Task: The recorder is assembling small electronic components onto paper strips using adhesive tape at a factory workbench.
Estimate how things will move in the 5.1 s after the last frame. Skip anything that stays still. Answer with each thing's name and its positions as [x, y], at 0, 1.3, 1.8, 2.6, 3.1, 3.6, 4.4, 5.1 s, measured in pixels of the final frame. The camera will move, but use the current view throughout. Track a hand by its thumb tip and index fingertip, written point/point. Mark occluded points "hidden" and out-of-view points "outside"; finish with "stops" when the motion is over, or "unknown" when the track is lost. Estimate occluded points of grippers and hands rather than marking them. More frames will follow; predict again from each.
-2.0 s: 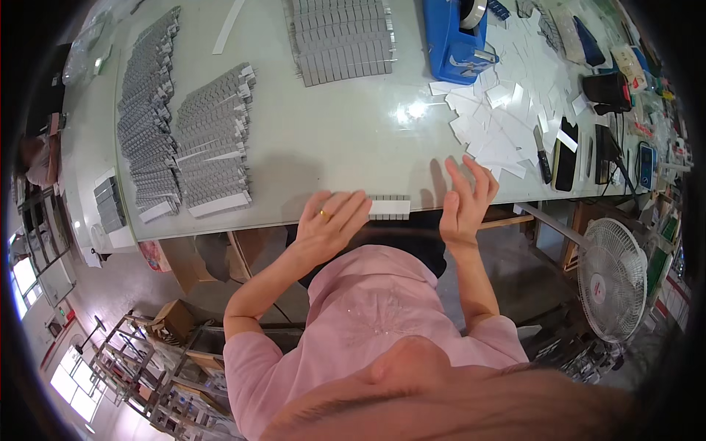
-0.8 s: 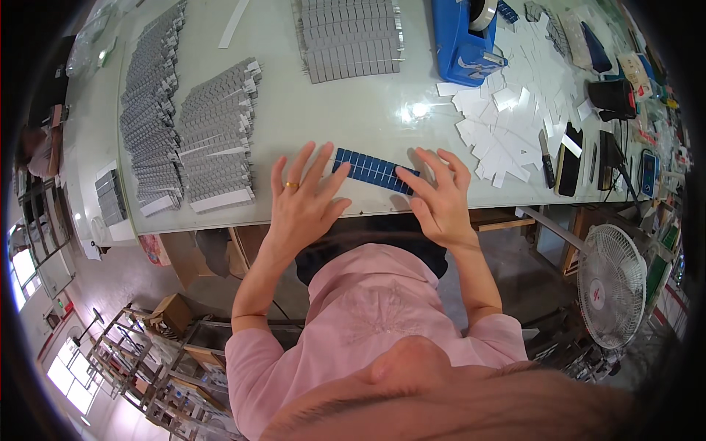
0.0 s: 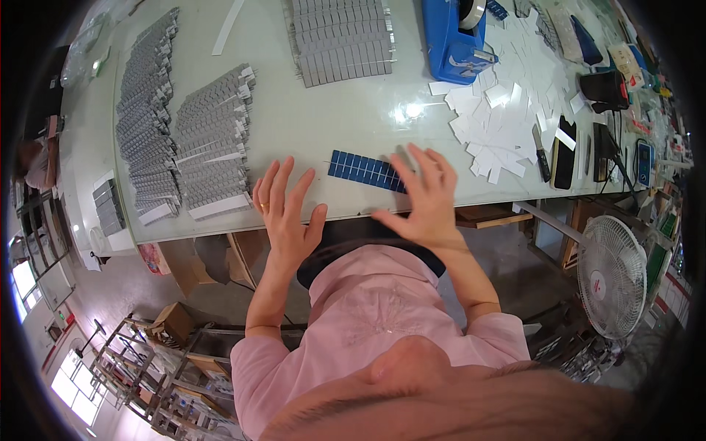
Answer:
solar cell strip with white paper backing: [372, 172] [171, 233] [171, 233] [171, 233] [171, 233] [171, 233] [171, 233] [194, 167]
white paper strip: [227, 25] [227, 25] [239, 20] outside outside outside outside outside
short stack of gray solar cell strips: [214, 143] [214, 143] [214, 143] [214, 143] [214, 143] [214, 143] [213, 136] [208, 111]
left hand: [324, 200]/[314, 170] [218, 212]/[217, 208] [243, 215]/[215, 186] [243, 214]/[215, 186] [240, 209]/[209, 179] [246, 208]/[216, 176] [243, 186]/[211, 153] [243, 144]/[215, 108]
right hand: [381, 207]/[394, 162] [249, 69]/[249, 54] [239, 42]/[248, 21] outside outside outside [231, 48]/[230, 30] [224, 117]/[211, 77]

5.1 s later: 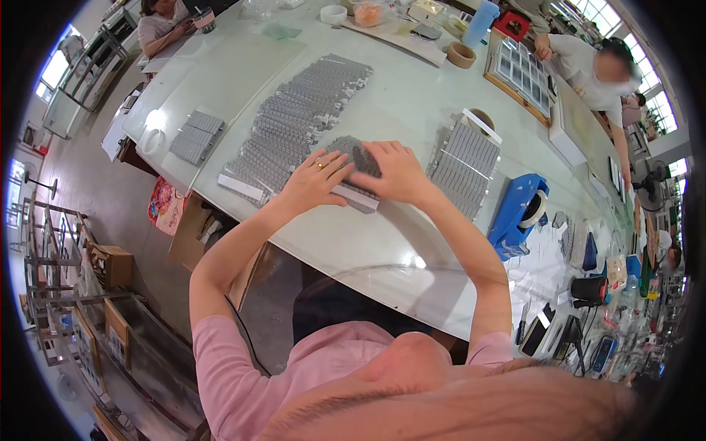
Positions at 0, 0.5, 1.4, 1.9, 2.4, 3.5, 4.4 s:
solar cell strip with white paper backing: [355, 197] [367, 163] [392, 131] stops
short stack of gray solar cell strips: [355, 165] [378, 141] [401, 108] stops
left hand: [342, 203]/[350, 165] [364, 169]/[371, 137] [383, 126]/[388, 92] [391, 255]/[397, 222] [390, 249]/[394, 217] [382, 266]/[388, 233] [409, 199]/[412, 197]
right hand: [357, 178]/[367, 143] [368, 175]/[379, 131] [434, 272]/[461, 243] [431, 285]/[450, 272] [428, 279]/[445, 268] [455, 229]/[460, 215] [472, 231]/[474, 228]

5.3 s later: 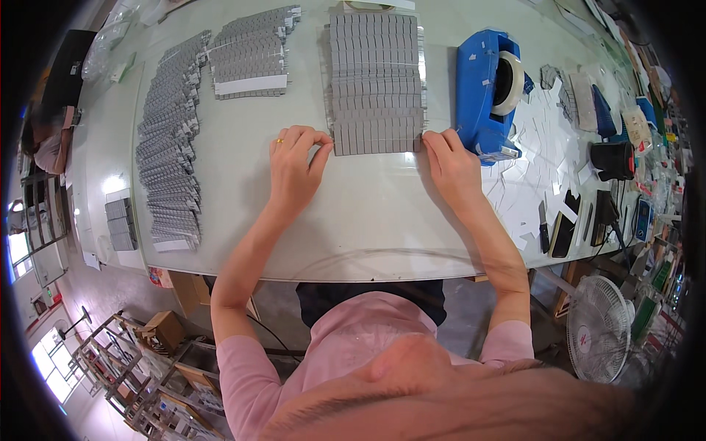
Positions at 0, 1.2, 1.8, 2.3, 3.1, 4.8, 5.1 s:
gray solar cell strip: [377, 146] [381, 218] stops
white paper strip: hidden hidden hidden [452, 247] [456, 235] [379, 218] [381, 218]
left hand: [326, 146]/[326, 146] [359, 253]/[366, 234] [343, 241]/[337, 214] [342, 242]/[336, 215] [346, 250]/[340, 222] [338, 251]/[340, 223] [338, 250]/[340, 223]
right hand: [428, 145]/[428, 140] [386, 243]/[377, 230] [456, 229]/[473, 211] [445, 276]/[448, 272] [497, 243]/[502, 234] [422, 216]/[426, 209] [424, 217]/[430, 212]

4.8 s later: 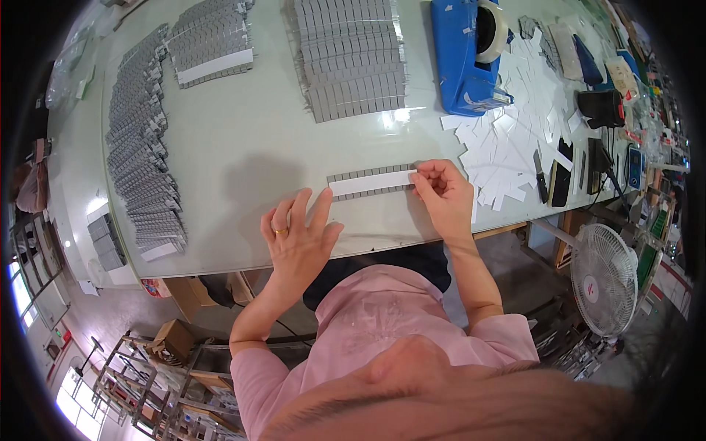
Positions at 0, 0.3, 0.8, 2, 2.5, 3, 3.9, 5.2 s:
left hand: [331, 225]/[329, 195] [331, 225]/[329, 195] [371, 228]/[380, 203] [461, 111]/[465, 109] [484, 106]/[483, 105] [371, 219]/[363, 215] [347, 225]/[351, 221] [341, 200]/[336, 203]
right hand: [414, 176]/[418, 169] [417, 177]/[422, 171] [418, 203]/[408, 191] [488, 154]/[491, 152] [485, 159]/[487, 157] [431, 207]/[431, 199] [368, 215]/[369, 212] [407, 185]/[415, 184]

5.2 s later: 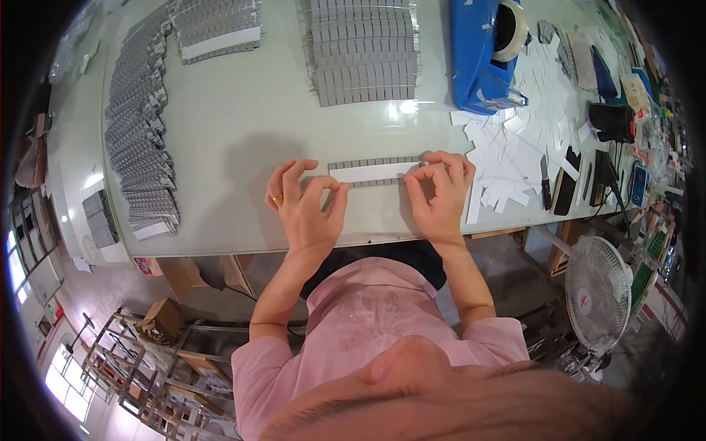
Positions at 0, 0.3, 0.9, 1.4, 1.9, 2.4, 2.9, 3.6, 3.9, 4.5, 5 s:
left hand: [341, 188]/[335, 191] [339, 191]/[333, 194] [351, 215]/[346, 219] unknown
right hand: [410, 178]/[418, 178] [409, 182]/[418, 183] [370, 210]/[369, 208] [369, 208]/[369, 207] [413, 182]/[421, 181] [411, 180]/[420, 177] [378, 205]/[365, 186] [519, 103]/[527, 94] [517, 94]/[520, 90] [516, 93]/[519, 89] [511, 106]/[516, 108]

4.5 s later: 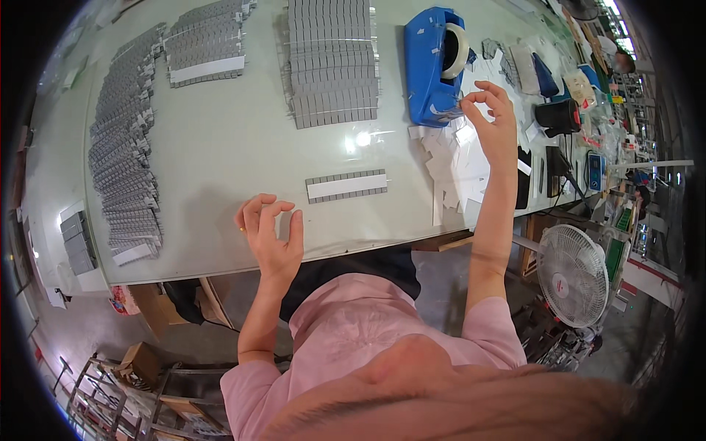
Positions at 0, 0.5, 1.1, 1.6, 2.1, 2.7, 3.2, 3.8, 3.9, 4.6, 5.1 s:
gray solar cell strip: [346, 186] [346, 186] [346, 186] [346, 186] [346, 186] [346, 184] [327, 230] [207, 72] stops
white paper strip: [346, 186] [346, 186] [346, 186] [346, 186] [346, 186] [358, 182] [334, 230] [211, 69] stops
gray solar cell strip: hidden hidden hidden hidden hidden hidden hidden [334, 118] [334, 119] [349, 187] [349, 187]
white paper strip: hidden hidden hidden hidden hidden hidden hidden hidden hidden [434, 189] [416, 186]
left hand: [295, 214]/[289, 208] [295, 214]/[290, 209] [294, 216]/[311, 189] [297, 213]/[312, 191] [294, 223]/[310, 199] [362, 232]/[346, 181] [301, 239]/[313, 225] [193, 91]/[197, 65] [195, 106]/[196, 76] [296, 223]/[295, 196] [305, 225]/[305, 201]
right hand: [464, 104]/[465, 100] [460, 116]/[464, 117] [338, 199]/[334, 193] [327, 197]/[326, 190] [341, 202]/[330, 185] [405, 199]/[405, 179] [394, 179]/[392, 159] [352, 156]/[345, 127] [349, 154]/[343, 125] [406, 232]/[429, 198] [443, 209]/[441, 201]

